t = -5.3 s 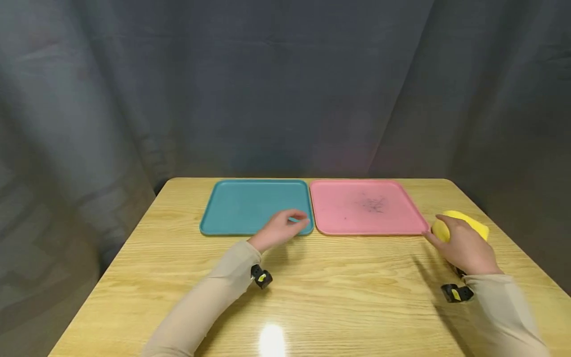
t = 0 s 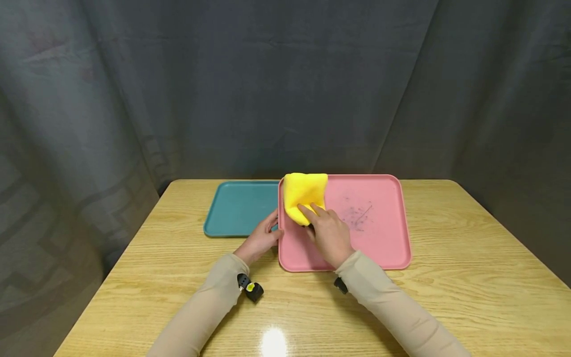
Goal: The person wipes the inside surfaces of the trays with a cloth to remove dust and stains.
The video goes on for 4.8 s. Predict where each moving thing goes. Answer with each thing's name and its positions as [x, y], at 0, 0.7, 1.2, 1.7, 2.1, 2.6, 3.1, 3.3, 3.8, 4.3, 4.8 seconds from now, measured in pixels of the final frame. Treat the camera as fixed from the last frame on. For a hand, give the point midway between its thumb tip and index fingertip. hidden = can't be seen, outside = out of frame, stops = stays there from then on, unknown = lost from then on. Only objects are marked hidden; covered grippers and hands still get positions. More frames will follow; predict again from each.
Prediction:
yellow cleaning cloth: [304, 196] [312, 196] [317, 197] [322, 196] [327, 195] [333, 195] [340, 194] [343, 194] [349, 194] [354, 193] [361, 193]
right hand: [304, 218] [313, 218] [317, 217] [322, 217] [327, 217] [333, 217] [340, 217] [343, 216] [349, 215] [354, 215] [360, 213]

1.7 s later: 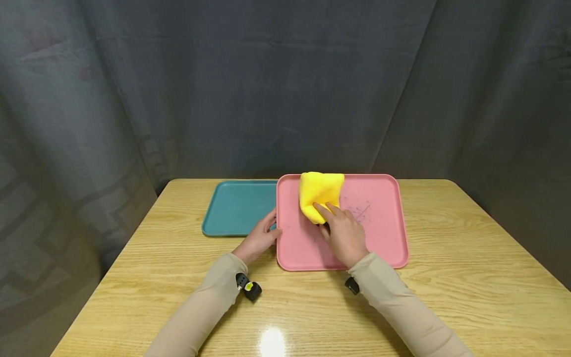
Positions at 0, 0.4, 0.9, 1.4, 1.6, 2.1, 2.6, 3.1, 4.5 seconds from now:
yellow cleaning cloth: [320, 195] [325, 195] [332, 195] [338, 194] [341, 194] [347, 194] [352, 193] [359, 192] [377, 191]
right hand: [320, 216] [325, 217] [332, 217] [338, 216] [341, 216] [347, 215] [352, 215] [358, 213] [377, 211]

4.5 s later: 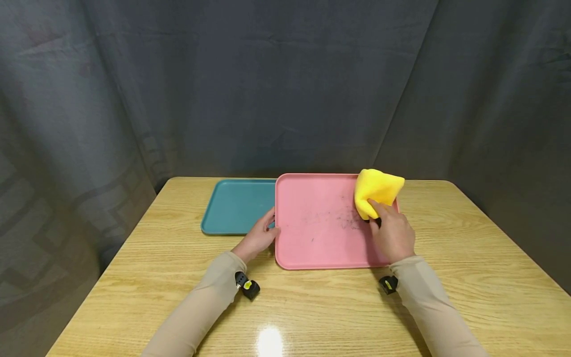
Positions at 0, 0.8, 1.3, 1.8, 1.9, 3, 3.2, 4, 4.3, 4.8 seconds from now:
yellow cleaning cloth: [377, 191] [385, 192] [386, 193] [383, 196] [382, 196] [370, 197] [367, 197] [362, 198] [359, 198] [351, 199]
right hand: [376, 211] [384, 212] [385, 212] [382, 215] [380, 215] [367, 218] [365, 219] [359, 219] [355, 219] [348, 221]

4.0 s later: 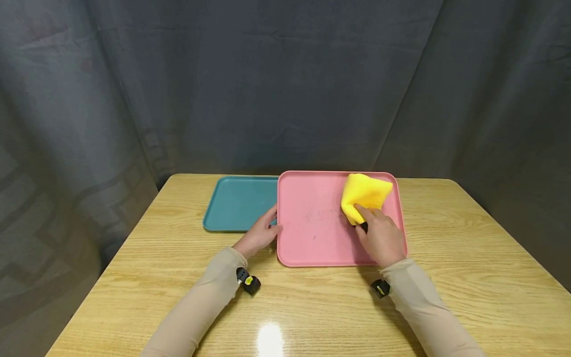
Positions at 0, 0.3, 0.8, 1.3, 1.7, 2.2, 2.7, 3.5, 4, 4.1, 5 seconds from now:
yellow cleaning cloth: [364, 196] [361, 196] [353, 197] [347, 198] [343, 198] [337, 198] [330, 198] [322, 200] [316, 201] [314, 202] [297, 204]
right hand: [360, 218] [357, 218] [350, 219] [343, 219] [339, 220] [333, 220] [327, 221] [318, 222] [312, 222] [310, 223] [295, 227]

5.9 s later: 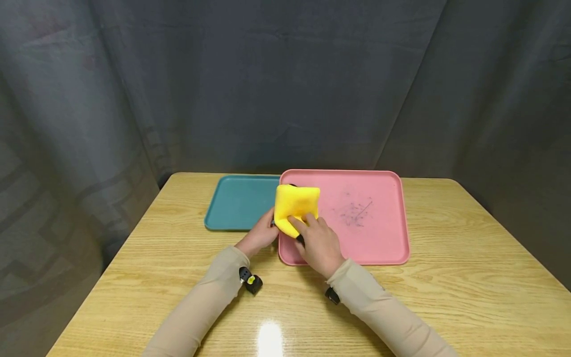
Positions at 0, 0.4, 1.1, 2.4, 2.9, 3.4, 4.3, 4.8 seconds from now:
yellow cleaning cloth: [296, 207] [297, 209] [300, 211] [310, 212] [314, 213] [320, 212] [333, 212] [341, 212]
right hand: [294, 231] [294, 232] [298, 234] [308, 235] [312, 234] [317, 234] [331, 234] [339, 233]

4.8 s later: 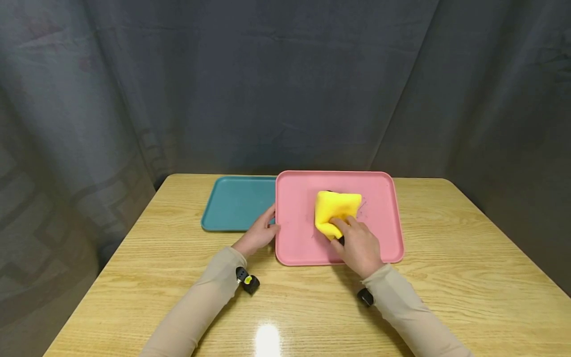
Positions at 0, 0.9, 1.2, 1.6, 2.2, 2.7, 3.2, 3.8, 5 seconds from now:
yellow cleaning cloth: [336, 212] [346, 212] [349, 211] [355, 211] [360, 210] [366, 210] [373, 209] [382, 210] [385, 214]
right hand: [335, 233] [344, 231] [347, 231] [352, 230] [357, 229] [364, 229] [371, 227] [380, 229] [381, 233]

